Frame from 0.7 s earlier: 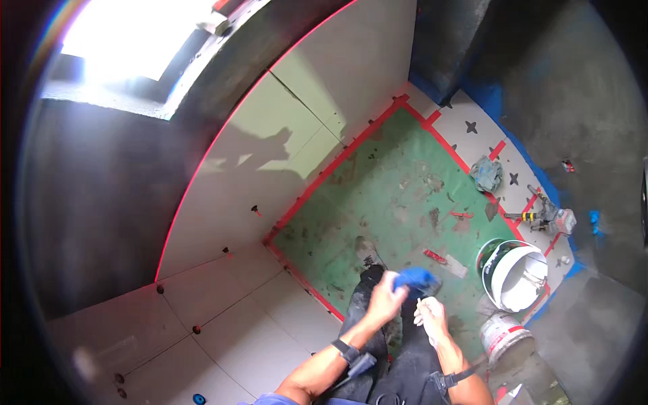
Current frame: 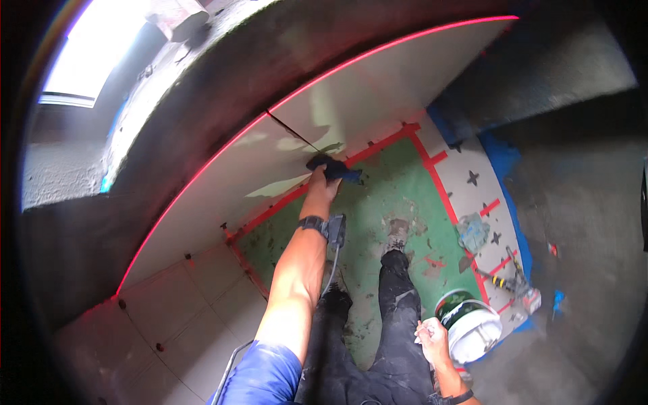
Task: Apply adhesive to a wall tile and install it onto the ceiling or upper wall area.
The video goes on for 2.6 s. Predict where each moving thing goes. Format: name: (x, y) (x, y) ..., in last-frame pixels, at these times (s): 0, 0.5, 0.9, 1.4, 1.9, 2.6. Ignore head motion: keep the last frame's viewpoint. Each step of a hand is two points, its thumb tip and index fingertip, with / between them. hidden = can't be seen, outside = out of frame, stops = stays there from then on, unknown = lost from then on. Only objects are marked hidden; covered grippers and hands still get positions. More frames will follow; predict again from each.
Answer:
blue cloth: (336, 169) (334, 148) (303, 132) (306, 267) (359, 224) hidden
small white tile clips: (423, 333) (495, 283) (482, 287) (456, 249) hidden hidden
left hand: (327, 160)/(331, 159) (315, 148)/(317, 142) (254, 145)/(269, 126) (312, 278)/(304, 266) (352, 235)/(351, 223) (332, 153)/(343, 144)
right hand: (424, 329)/(424, 329) (492, 275)/(494, 278) (477, 285)/(477, 285) (453, 249)/(451, 247) (392, 200)/(395, 199) (397, 286)/(399, 276)

